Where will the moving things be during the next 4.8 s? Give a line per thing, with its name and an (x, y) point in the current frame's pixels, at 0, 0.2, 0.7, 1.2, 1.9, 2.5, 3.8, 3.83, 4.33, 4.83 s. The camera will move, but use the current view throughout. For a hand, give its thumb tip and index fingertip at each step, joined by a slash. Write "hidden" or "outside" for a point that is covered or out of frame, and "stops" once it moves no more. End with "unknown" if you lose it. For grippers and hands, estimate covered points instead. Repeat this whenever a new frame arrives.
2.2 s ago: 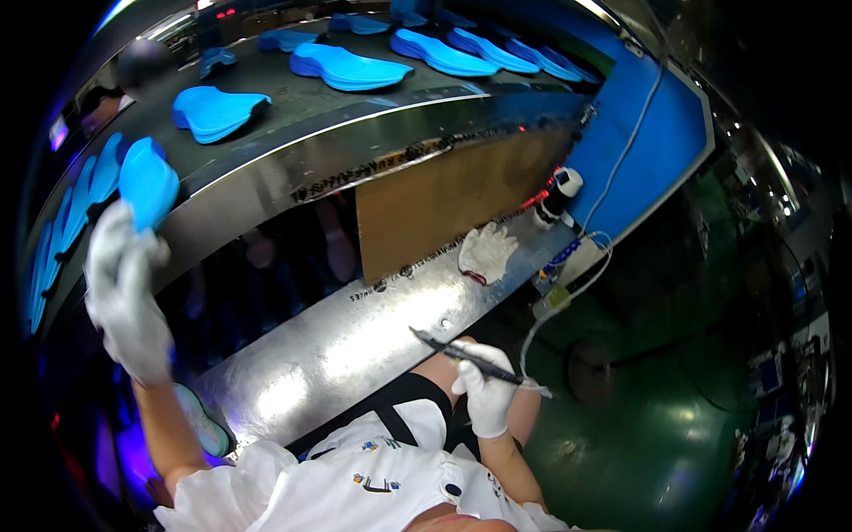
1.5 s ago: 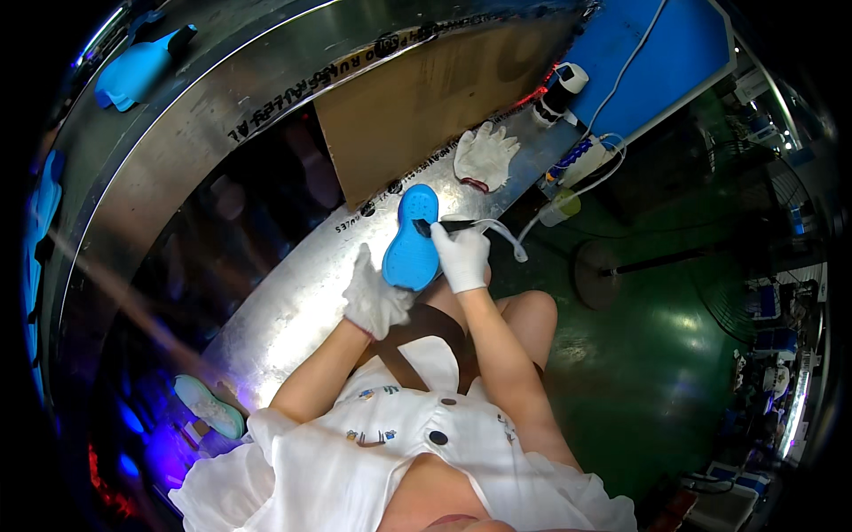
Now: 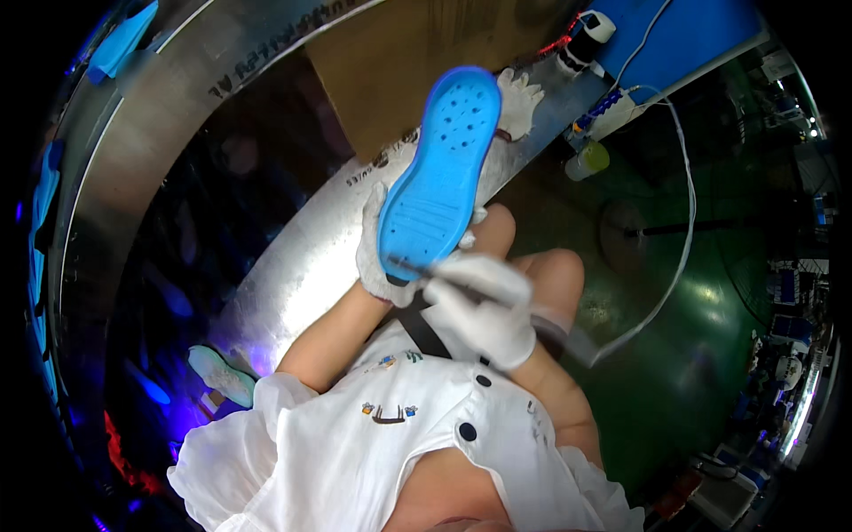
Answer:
black glue brush with tube: (446, 281) (433, 277) (447, 298) (460, 291) (503, 265) (465, 266) (541, 239) (541, 242) (460, 211) (455, 260)
blue shoe sole: (441, 173) (461, 187) (484, 230) (479, 222) (461, 197) (457, 171) outside stops
blue shoe sole: hidden hidden hidden hidden hidden hidden (333, 163) (375, 171) (427, 206) (435, 209)
left hand: (402, 198)/(454, 201) (413, 187)/(445, 194) (419, 173)/(440, 180) (411, 175)/(430, 178) (397, 235)/(407, 172) (374, 219)/(444, 206) (390, 284)/(389, 277) (410, 280)/(411, 272) (382, 203)/(431, 210) (385, 209)/(447, 207)
right hand: (440, 285)/(443, 264) (452, 297)/(443, 281) (457, 316)/(441, 290) (475, 306)/(458, 286) (508, 296)/(499, 275) (454, 258)/(455, 243) (534, 240)/(540, 226) (535, 240)/(541, 227) (435, 203)/(442, 198) (428, 259)/(434, 243)

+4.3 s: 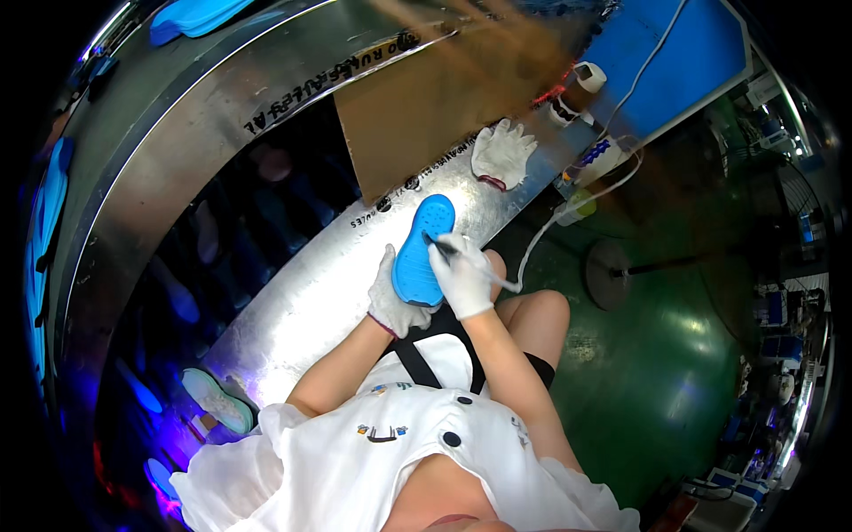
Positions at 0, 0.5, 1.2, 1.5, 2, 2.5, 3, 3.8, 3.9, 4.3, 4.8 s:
black glue brush with tube: (455, 255) (455, 302) (461, 294) (455, 308) (459, 296) (451, 355) (459, 360) (499, 301) (498, 313) (475, 325) (480, 315)
blue shoe sole: (200, 13) (200, 13) (200, 13) (200, 13) (200, 13) (200, 13) (200, 13) (200, 13) (200, 13) (200, 13) outside
blue shoe sole: (423, 250) (433, 254) (420, 239) (414, 228) (426, 227) (452, 271) (456, 268) (426, 231) (414, 238) (152, 58) (142, 62)
left hand: (381, 245)/(427, 254) (386, 252)/(444, 252) (365, 234)/(440, 234) (354, 224)/(437, 225) (361, 207)/(439, 214) (417, 226)/(450, 242) (431, 220)/(451, 222) (386, 190)/(412, 212) (366, 205)/(398, 222) (73, 170)/(166, 42) outside
right hand: (432, 248)/(439, 243) (430, 300)/(436, 286) (446, 300)/(452, 287) (435, 308)/(446, 293) (432, 308)/(440, 293) (428, 357)/(421, 338) (456, 361)/(435, 342) (488, 315)/(487, 302) (492, 320)/(493, 314) (459, 337)/(468, 318) (460, 327)/(465, 303)

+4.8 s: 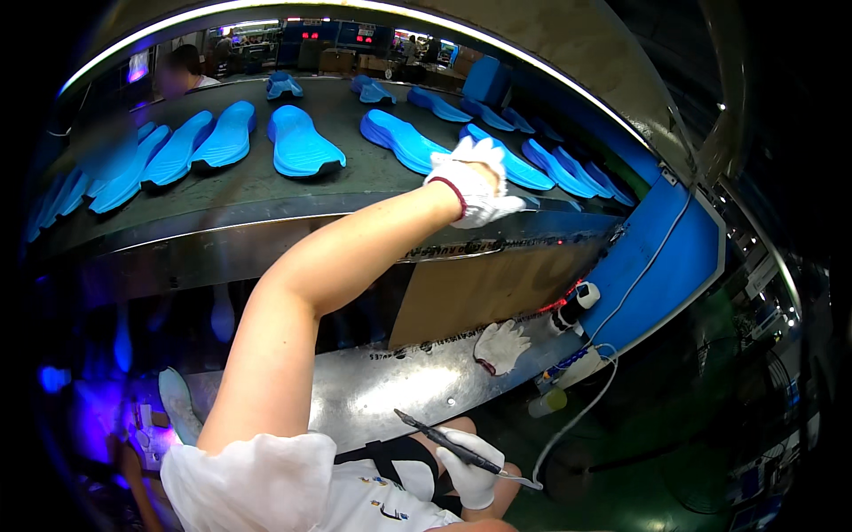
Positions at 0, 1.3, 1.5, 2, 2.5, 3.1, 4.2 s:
black glue brush with tube: (453, 446) (479, 426) (454, 392) (434, 423) (459, 416) (437, 434) (439, 457)
blue shoe sole: (225, 136) (416, 395) (420, 384) (441, 391) (443, 379) (451, 388) (449, 409)
left hand: (522, 201)/(494, 175) (395, 439)/(391, 429) (381, 375)/(408, 394) (399, 384)/(437, 397) (403, 374)/(453, 404) (408, 367)/(443, 374) (425, 375)/(435, 376)
right hand: (434, 450)/(445, 433) (475, 423)/(478, 421) (442, 386)/(443, 393) (426, 413)/(434, 406) (447, 421)/(455, 410) (429, 441)/(431, 430) (444, 471)/(437, 450)

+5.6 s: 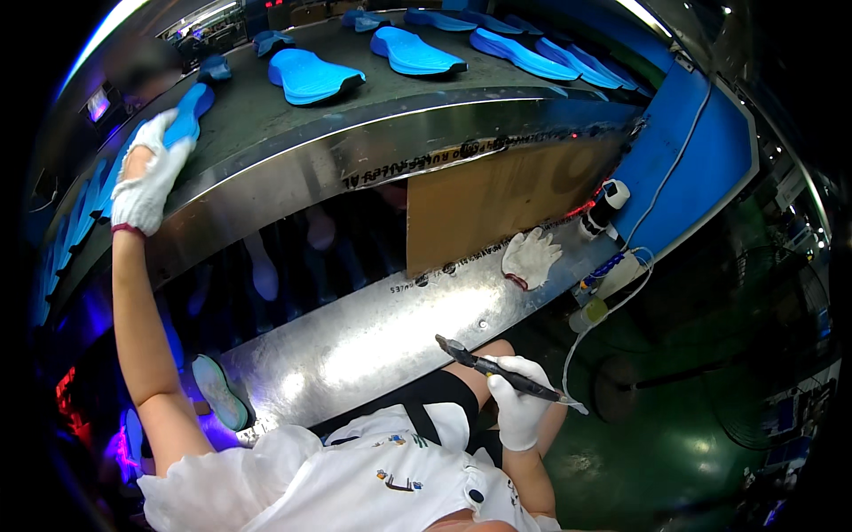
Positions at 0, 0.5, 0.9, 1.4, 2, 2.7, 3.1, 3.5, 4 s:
black glue brush with tube: (499, 372) (524, 363) (497, 330) (480, 364) (460, 369) (442, 366) (456, 380) (444, 392) (461, 376)
blue shoe sole: (186, 120) (289, 202) (438, 332) (452, 334) (451, 315) (456, 295) (472, 339) (467, 342) (459, 323)
left hand: (183, 137)/(172, 109) (334, 334)/(331, 331) (411, 347)/(410, 339) (418, 318)/(461, 330) (412, 301)/(465, 316) (408, 261)/(468, 280) (462, 299)/(467, 313) (460, 321)/(461, 332) (456, 283)/(469, 284)
right hand: (483, 377)/(496, 360) (518, 361)/(524, 350) (493, 328)/(494, 326) (455, 360)/(463, 351) (438, 366)/(443, 352) (438, 373)/(440, 358) (433, 390)/(432, 373) (443, 397)/(434, 381) (466, 391)/(455, 370)

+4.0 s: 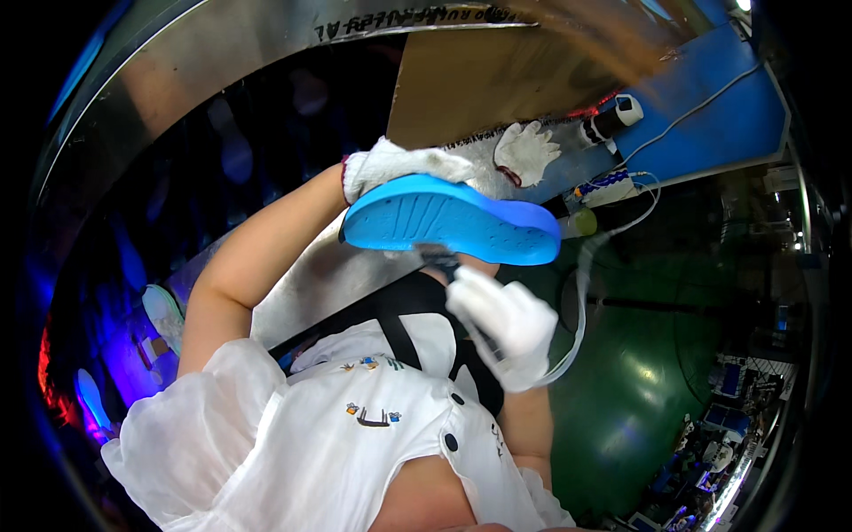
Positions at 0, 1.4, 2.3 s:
black glue brush with tube: (462, 295) (508, 300) (509, 271)
left hand: (457, 174)/(468, 176) (229, 45)/(279, 31) (401, 285)/(400, 271)
right hand: (466, 311)/(458, 288) (487, 297)/(506, 282) (507, 269)/(511, 261)

